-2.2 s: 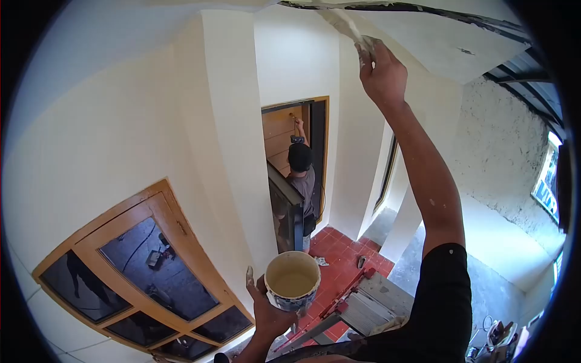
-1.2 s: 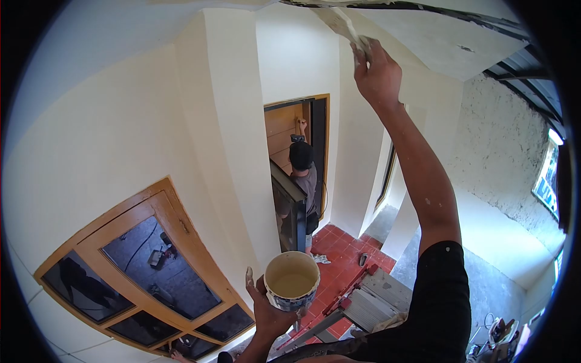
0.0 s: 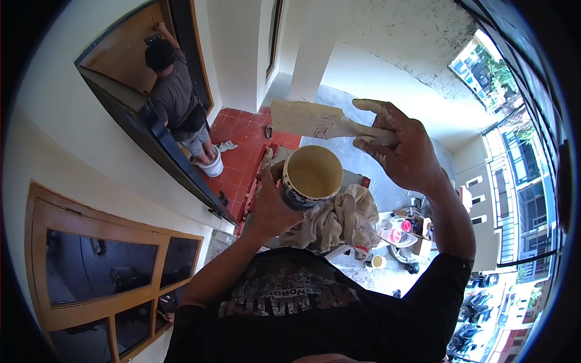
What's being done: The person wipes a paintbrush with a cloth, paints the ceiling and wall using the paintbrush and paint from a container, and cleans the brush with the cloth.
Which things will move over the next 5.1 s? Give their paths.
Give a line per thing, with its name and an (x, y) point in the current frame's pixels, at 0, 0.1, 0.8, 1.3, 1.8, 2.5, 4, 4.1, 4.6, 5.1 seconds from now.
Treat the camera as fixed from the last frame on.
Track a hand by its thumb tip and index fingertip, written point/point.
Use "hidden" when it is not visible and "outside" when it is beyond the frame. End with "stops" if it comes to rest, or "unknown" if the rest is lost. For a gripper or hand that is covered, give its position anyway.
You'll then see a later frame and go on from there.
wide paintbrush with red-tipped handle: (330, 123) (334, 129) (336, 167) (352, 165) (359, 153) (342, 165) (342, 163) (344, 162) (357, 159) (346, 163)
left hand: (314, 207)/(274, 152) (314, 211)/(283, 161) (301, 228)/(252, 184) (319, 206)/(281, 166) (318, 205)/(274, 163) (316, 206)/(271, 162) (315, 202)/(278, 159) (316, 202)/(278, 159) (314, 199)/(270, 157) (313, 200)/(278, 160)
right hand: (361, 142)/(359, 105) (357, 153)/(359, 111) (371, 171)/(369, 141) (377, 180)/(385, 151) (388, 160)/(402, 118) (367, 172)/(378, 136) (364, 169)/(372, 144) (366, 168)/(374, 145) (374, 171)/(392, 148) (372, 174)/(387, 151)

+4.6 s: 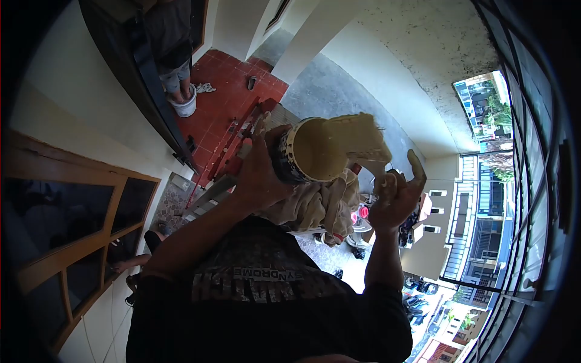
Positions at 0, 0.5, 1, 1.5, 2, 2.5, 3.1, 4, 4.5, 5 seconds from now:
wide paintbrush with red-tipped handle: (369, 152) (355, 151) (350, 155) (367, 159) (353, 151) (370, 161) (368, 147) (357, 148) (354, 155) (363, 160)
crumpled beige cloth: (320, 205) (320, 205) (320, 205) (320, 205) (320, 205) (320, 205) (320, 205) (320, 205) (360, 214) (374, 194)
left hand: (307, 179)/(271, 118) (306, 180)/(279, 125) (308, 179)/(281, 122) (307, 179)/(280, 123) (299, 189)/(254, 149) (344, 221)/(348, 188) (356, 202)/(348, 186) (370, 195)/(362, 199) (354, 191)/(356, 192) (357, 204)/(355, 209)
right hand: (384, 172)/(408, 154) (380, 174)/(401, 155) (370, 173)/(390, 155) (378, 175)/(397, 159) (385, 186)/(385, 156) (412, 228)/(403, 175) (406, 242)/(396, 175) (356, 195)/(353, 200) (383, 203)/(381, 195) (371, 192)/(385, 172)

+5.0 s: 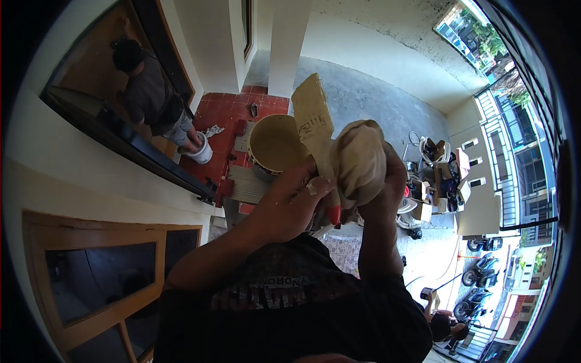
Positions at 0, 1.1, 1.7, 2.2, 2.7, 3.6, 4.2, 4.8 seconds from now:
wide paintbrush with red-tipped handle: (317, 134) (335, 134) (407, 134) (389, 141) (358, 146) (375, 148) (364, 151) (378, 141)
crumpled beige cloth: (358, 163) (336, 184) (380, 194) (389, 208) (378, 198) (384, 184) (383, 189) (392, 194)
left hand: (327, 179)/(333, 185) (328, 195)/(325, 177) (355, 229)/(341, 184) (345, 183)/(354, 168) (360, 166)/(349, 165) (345, 171)/(342, 163) (349, 178)/(345, 166) (354, 182)/(350, 158)
right hand: (351, 163)/(361, 137) (344, 175)/(330, 160) (405, 181)/(405, 153) (387, 180)/(377, 158) (355, 179)/(352, 167) (369, 173)/(366, 164) (362, 176)/(359, 167) (364, 164)/(369, 159)

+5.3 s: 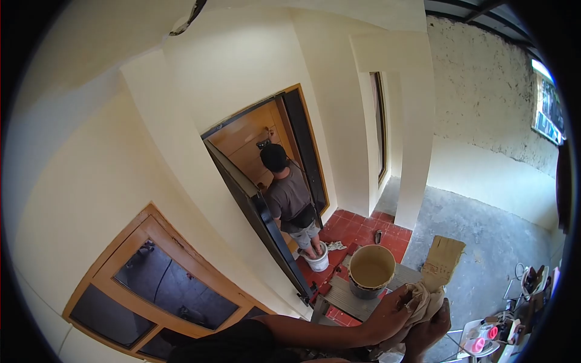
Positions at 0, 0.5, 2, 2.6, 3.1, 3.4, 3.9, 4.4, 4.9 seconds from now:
wide paintbrush with red-tipped handle: (437, 274) (430, 278) (421, 281) (423, 283) (425, 284) (426, 285) (421, 276) (427, 280) (441, 280)
crumpled beige cloth: (418, 307) (416, 307) (413, 307) (412, 318) (410, 312) (411, 314) (411, 305) (412, 310) (415, 307)
left hand: (419, 300)/(425, 292) (412, 306)/(419, 291) (407, 302)/(414, 294) (412, 302)/(417, 294) (414, 300)/(418, 294) (412, 302)/(414, 298) (410, 300)/(409, 290) (414, 305)/(413, 295) (410, 302)/(409, 291)
right hand: (425, 299)/(429, 299) (423, 304)/(427, 306) (420, 300)/(416, 298) (437, 306)/(437, 308) (415, 313)/(423, 312) (428, 310)/(432, 304) (410, 318)/(424, 308) (434, 308)/(433, 299) (437, 303)/(433, 299)

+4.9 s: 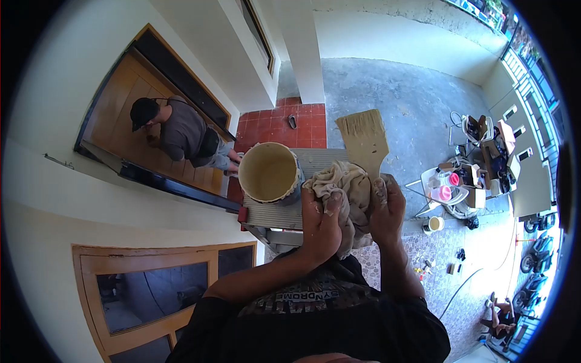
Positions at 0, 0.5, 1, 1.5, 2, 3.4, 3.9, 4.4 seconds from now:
wide paintbrush with red-tipped handle: (368, 152) (355, 173) (342, 161) (374, 157) (394, 133) (389, 66) (307, 42) (124, 62)
small tub of cream paint: (271, 173) (271, 173) (271, 173) (271, 173) (271, 173) (271, 173) (271, 173) (241, 193)
crumpled beige cloth: (345, 200) (343, 202) (352, 189) (337, 196) (347, 202) (342, 218) (305, 203) (305, 203)
left hand: (338, 195)/(331, 180) (346, 185)/(349, 178) (357, 196)/(359, 175) (345, 196)/(335, 170) (354, 216)/(342, 172) (342, 222)/(345, 209) (316, 209)/(242, 193) (282, 204)/(205, 195)
right hand: (376, 181)/(368, 178) (359, 206)/(361, 192) (353, 204)/(357, 192) (378, 183)/(375, 177) (405, 168)/(393, 160) (427, 122)/(423, 99) (362, 94)/(341, 82) (172, 95)/(160, 81)

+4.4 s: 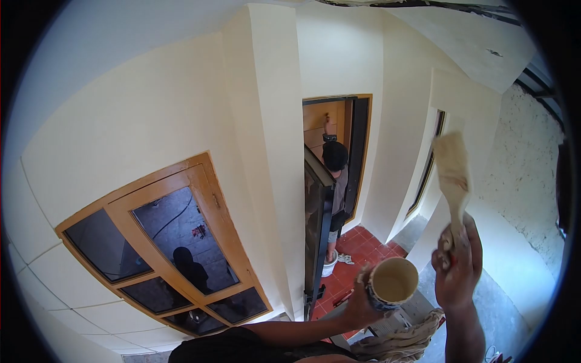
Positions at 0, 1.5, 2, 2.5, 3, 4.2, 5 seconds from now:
wide paintbrush with red-tipped handle: (455, 184) (257, 24) (253, 23) (248, 28) (242, 29) (151, 34) (226, 22)
small tub of cream paint: (391, 284) (205, 305) (209, 306) (208, 302) (203, 304) (195, 308) (187, 324)
left hand: (396, 310)/(368, 265) (230, 315)/(177, 313) (237, 315)/(181, 310) (237, 312)/(181, 305) (231, 311)/(176, 308) (224, 316)/(170, 316) (216, 328)/(162, 335)
right hand: (463, 228)/(454, 210) (257, 31)/(249, 35) (247, 31)/(242, 33) (234, 42)/(232, 43) (223, 47)/(219, 48) (150, 58)/(151, 56) (206, 42)/(210, 47)

